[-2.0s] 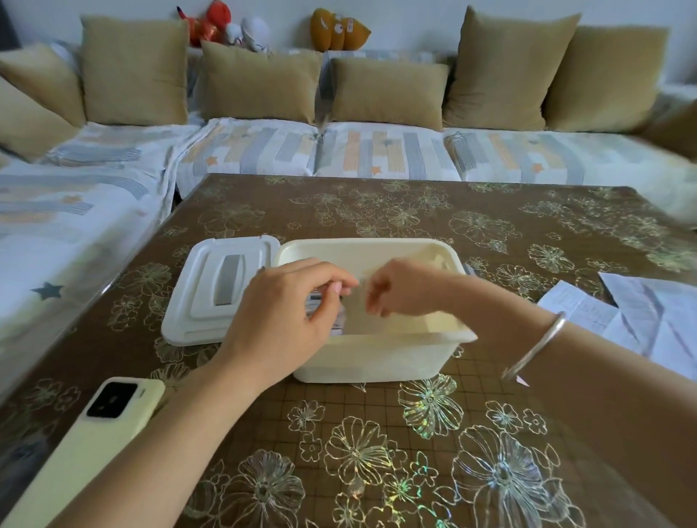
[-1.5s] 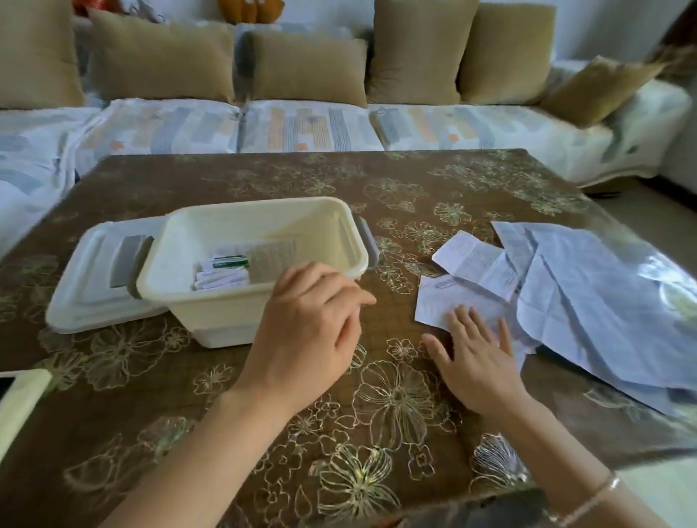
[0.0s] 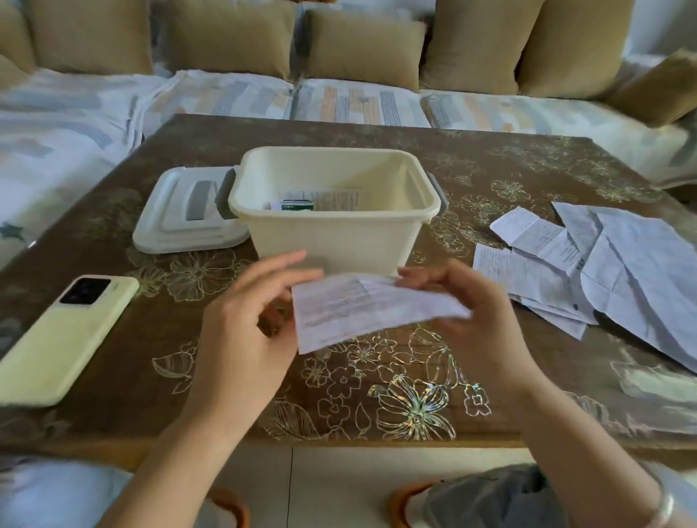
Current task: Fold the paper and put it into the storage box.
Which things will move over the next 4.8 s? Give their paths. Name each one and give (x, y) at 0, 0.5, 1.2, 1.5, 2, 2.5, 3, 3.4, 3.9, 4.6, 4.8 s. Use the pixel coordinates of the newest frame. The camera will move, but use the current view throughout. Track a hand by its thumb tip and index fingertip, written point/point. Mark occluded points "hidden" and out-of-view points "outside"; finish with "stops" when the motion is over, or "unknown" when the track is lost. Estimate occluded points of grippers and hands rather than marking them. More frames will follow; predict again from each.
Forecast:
white leaflet with bold title and blue mark: (370, 308) (346, 347) (335, 346) (334, 345) (333, 356) (336, 355) (342, 353) (345, 353) (334, 349) (310, 356) (310, 356)
left hand: (311, 317)/(313, 262) (305, 364)/(303, 368) (301, 354)/(297, 329) (302, 355)/(310, 349) (313, 357)/(306, 347) (314, 356)/(303, 337) (336, 358)/(333, 341) (340, 359)/(337, 340) (339, 361)/(336, 340) (299, 363)/(300, 355) (300, 370)/(298, 366)
right hand: (405, 314)/(406, 290) (388, 363)/(386, 352) (373, 357)/(383, 318) (347, 372)/(350, 349) (359, 344)/(357, 339) (356, 349)/(359, 334) (363, 355)/(371, 324) (354, 360)/(376, 335) (368, 295)/(356, 306) (340, 385)/(324, 367) (328, 368)/(321, 365)

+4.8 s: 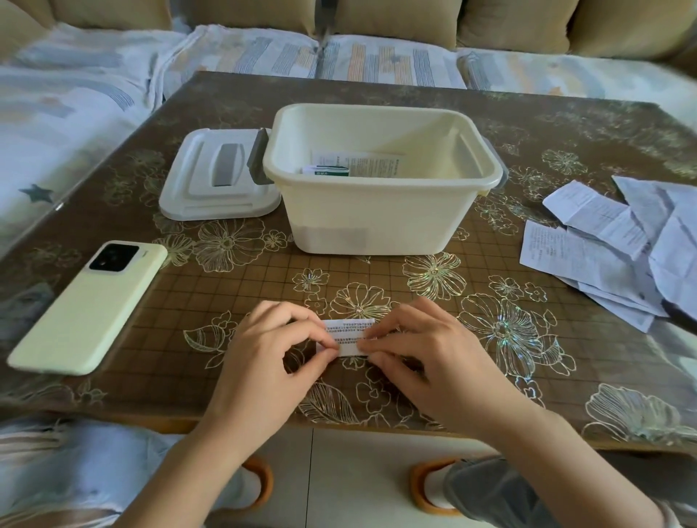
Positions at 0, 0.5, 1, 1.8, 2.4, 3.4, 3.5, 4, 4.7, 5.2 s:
white leaflet with bold title and blue mark: (347, 336) (347, 333) (379, 136) (347, 145) hidden hidden hidden hidden hidden hidden
small white leaflet with oval logo: (573, 256) (573, 256) hidden hidden hidden (550, 267) (512, 288) (459, 329) (397, 289) (383, 311)
left hand: (336, 350)/(334, 345) (350, 342)/(347, 292) (324, 124)/(337, 108) (328, 166)/(332, 175) (325, 134)/(325, 144) (457, 215)/(488, 214) (439, 252)/(464, 252) (409, 330)/(424, 321) (357, 333)/(346, 246) (357, 329)/(350, 329)
right hand: (369, 350)/(359, 345) (345, 345)/(344, 316) (386, 137)/(393, 150) (372, 134)/(359, 134) (355, 160)/(339, 171) (531, 291)/(512, 265) (497, 322)/(467, 292) (467, 318)/(505, 279) (423, 316)/(432, 316) (395, 336)/(404, 314)

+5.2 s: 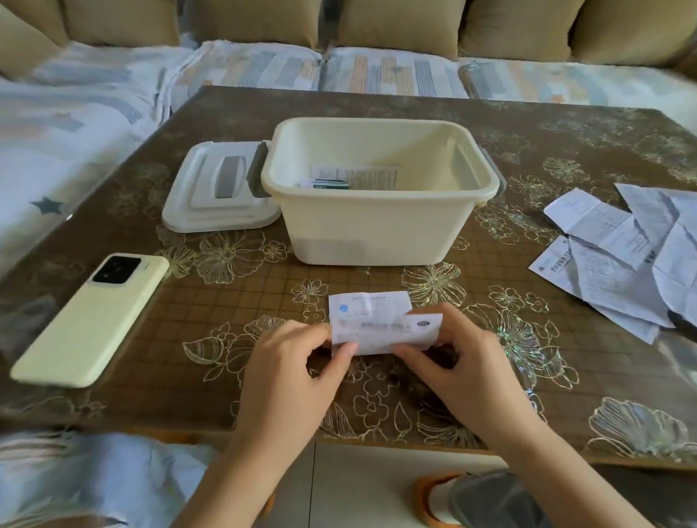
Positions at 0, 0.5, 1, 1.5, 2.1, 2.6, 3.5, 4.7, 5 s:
small white leaflet with oval logo: (378, 324) (376, 318) (369, 320) (375, 337) (372, 340) (373, 339) (351, 338) (388, 141) (365, 173)
left hand: (354, 342)/(348, 341) (351, 334)/(341, 314) (351, 334)/(349, 323) (366, 347)/(354, 341) (354, 343)/(347, 313) (374, 345)/(368, 327) (368, 355)/(351, 294) (323, 117)/(346, 120) (327, 178)/(340, 178)
right hand: (393, 348)/(401, 326) (389, 340)/(413, 278) (378, 350)/(376, 336) (392, 332)/(397, 337) (387, 333)/(394, 314) (371, 350)/(397, 327) (387, 350)/(360, 343) (402, 132)/(397, 132) (383, 153)/(388, 159)

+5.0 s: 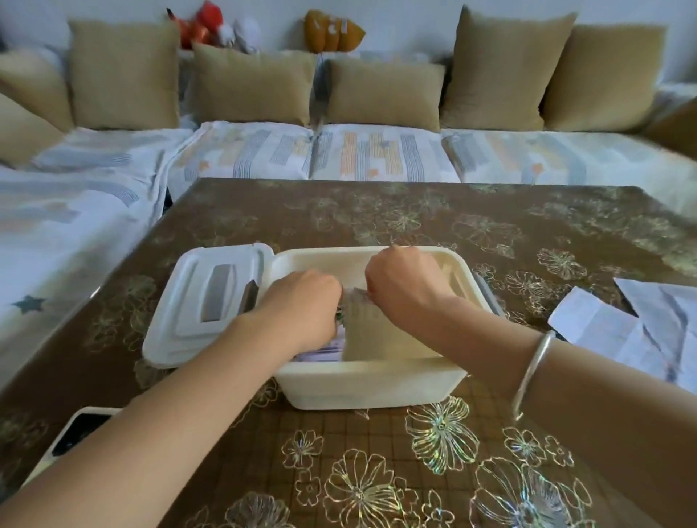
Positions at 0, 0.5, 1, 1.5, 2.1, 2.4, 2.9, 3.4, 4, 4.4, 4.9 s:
small white leaflet with oval logo: (359, 299) (340, 300) (322, 301) hidden hidden hidden hidden hidden hidden hidden hidden
small white leaflet with black title: hidden hidden hidden hidden (581, 475) outside outside outside outside outside outside
left hand: (319, 309)/(334, 302) (317, 312)/(320, 320) (289, 271)/(321, 270) (360, 300)/(397, 309) (419, 446)/(445, 447) (419, 523)/(444, 524) outside outside/(376, 445) outside outside/(345, 461) outside/(376, 506)
right hand: (377, 280)/(382, 284) (358, 282)/(355, 296) (351, 294)/(326, 295) (437, 266)/(410, 262) (537, 499)/(523, 427) (490, 511)/(469, 487) (451, 499)/(475, 440) (482, 493)/(486, 496) outside (436, 519)/(446, 486) outside/(415, 510)

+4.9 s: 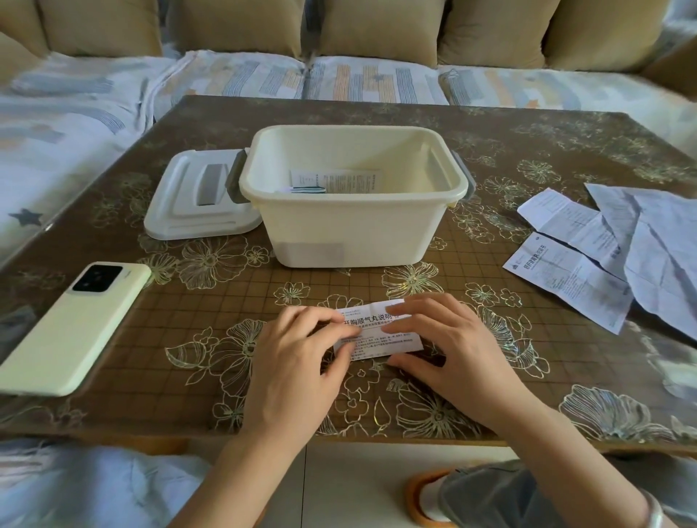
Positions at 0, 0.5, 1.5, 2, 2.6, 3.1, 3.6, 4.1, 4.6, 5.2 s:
small white leaflet with black title: (376, 330) (370, 320) (373, 340) (370, 340) (361, 335) (346, 337) (349, 339) (341, 272) (338, 167) hidden
left hand: (352, 342)/(353, 330) (365, 352)/(355, 326) (349, 339)/(349, 332) (370, 338)/(362, 323) (375, 341)/(364, 333) (359, 351)/(349, 312) (342, 344)/(338, 335) (332, 271)/(334, 267) (302, 160)/(323, 164) (301, 184)/(310, 197)
right hand: (387, 357)/(385, 328) (405, 334)/(388, 332) (385, 328)/(385, 310) (370, 343)/(393, 335) (385, 302)/(369, 323) (375, 355)/(362, 345) (347, 360)/(358, 339) (351, 258)/(356, 269) (357, 148)/(352, 153) (335, 171)/(331, 185)

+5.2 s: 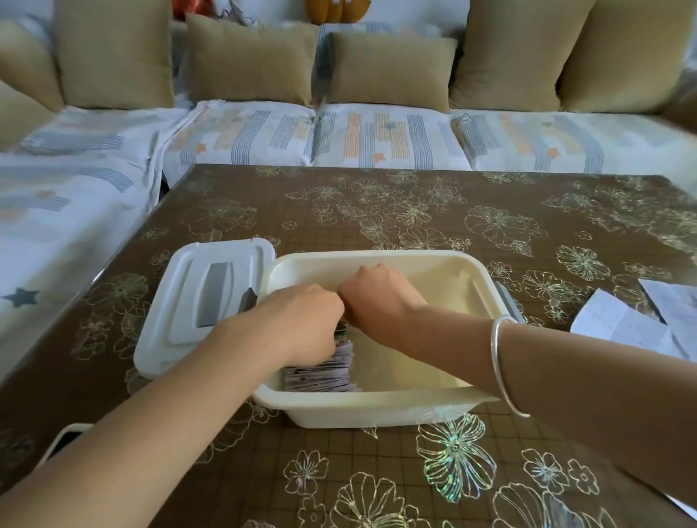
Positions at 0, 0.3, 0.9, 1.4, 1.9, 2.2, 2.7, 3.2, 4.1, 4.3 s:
white leaflet with triangular logo: (665, 487) (665, 487) (665, 487) (665, 487) (665, 487) (665, 487) outside outside outside outside
left hand: (316, 322)/(326, 332) (289, 261)/(330, 273) (269, 290)/(313, 298) (265, 293)/(310, 293) (306, 301)/(355, 305) (445, 354)/(496, 364) (483, 500)/(519, 513) outside outside outside
right hand: (355, 295)/(350, 309) (352, 312)/(323, 320) (357, 334)/(349, 332) (372, 335)/(362, 344) (390, 338)/(378, 350) (610, 336)/(574, 334) outside/(507, 488) outside/(521, 473) outside outside

